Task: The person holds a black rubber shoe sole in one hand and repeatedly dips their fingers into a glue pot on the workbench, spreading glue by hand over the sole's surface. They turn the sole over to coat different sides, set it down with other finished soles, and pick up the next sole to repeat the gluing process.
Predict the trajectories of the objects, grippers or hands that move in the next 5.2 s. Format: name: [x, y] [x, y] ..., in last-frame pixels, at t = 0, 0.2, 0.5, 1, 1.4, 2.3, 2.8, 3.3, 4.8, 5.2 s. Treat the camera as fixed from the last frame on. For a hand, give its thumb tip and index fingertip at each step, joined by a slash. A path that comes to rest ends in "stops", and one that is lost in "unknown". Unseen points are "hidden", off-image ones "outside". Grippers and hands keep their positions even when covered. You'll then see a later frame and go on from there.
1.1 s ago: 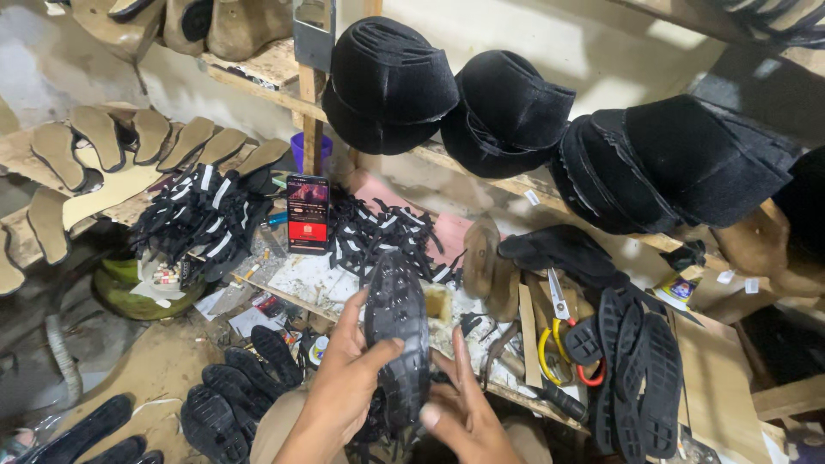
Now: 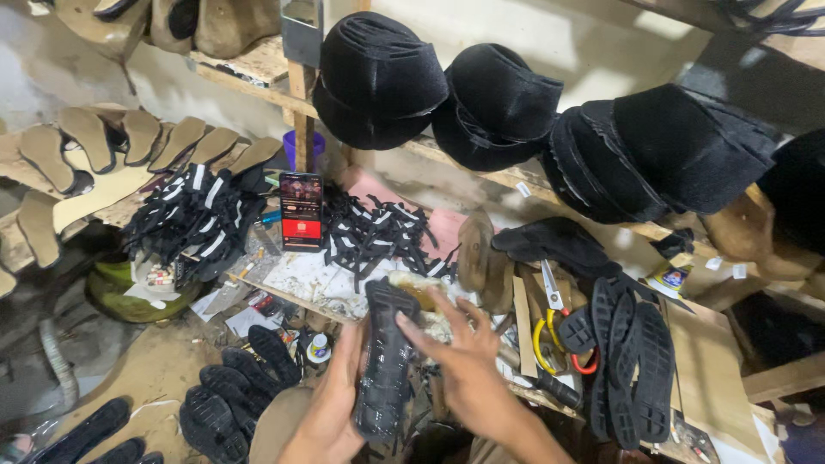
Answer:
black rubber shoe sole: [385, 362] [371, 361] [303, 356] outside outside hidden hidden hidden hidden hidden
black rubber shoe sole: [623, 340] [623, 340] [623, 340] [623, 340] [623, 340] [623, 340] [623, 340] [614, 353] [393, 359] [410, 355]
left hand: [355, 332]/[389, 313] [321, 324]/[383, 306] [221, 344]/[293, 311] outside outside [145, 403]/[15, 425] [574, 323]/[547, 295] [610, 314]/[604, 330] [395, 405]/[402, 356] [409, 402]/[420, 363]
right hand: [450, 373]/[392, 340] [442, 382]/[376, 355] [395, 403]/[315, 407] [209, 412]/[178, 358] outside [293, 410]/[321, 305] [632, 357]/[692, 342] [628, 356]/[706, 344] [446, 329]/[446, 325] [473, 382]/[462, 345]

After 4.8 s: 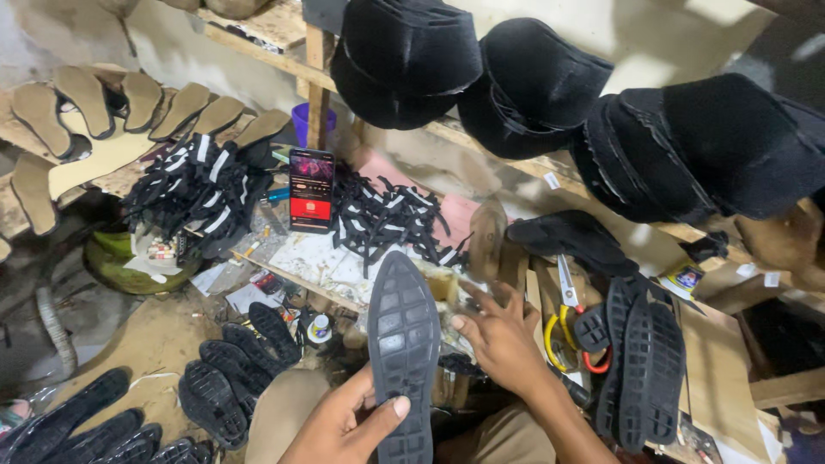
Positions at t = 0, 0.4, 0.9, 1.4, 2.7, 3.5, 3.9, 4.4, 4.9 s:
black rubber shoe sole: [404, 357] [422, 353] [421, 359] [398, 338] [404, 326] [405, 370] [380, 380] [390, 368] [417, 377]
left hand: [403, 405]/[411, 352] [418, 402]/[430, 360] [415, 338]/[428, 320] [393, 318]/[403, 302] [411, 340]/[384, 275] [395, 340]/[397, 314] [381, 384]/[369, 325] [398, 373]/[388, 315] [418, 396]/[420, 327]
right hand: [458, 324]/[457, 320] [488, 385]/[478, 346] [467, 380]/[443, 360] [482, 391]/[449, 381] [459, 405]/[434, 372] [425, 386]/[450, 312] [432, 295]/[433, 281] [458, 312]/[449, 306] [483, 346]/[445, 332]

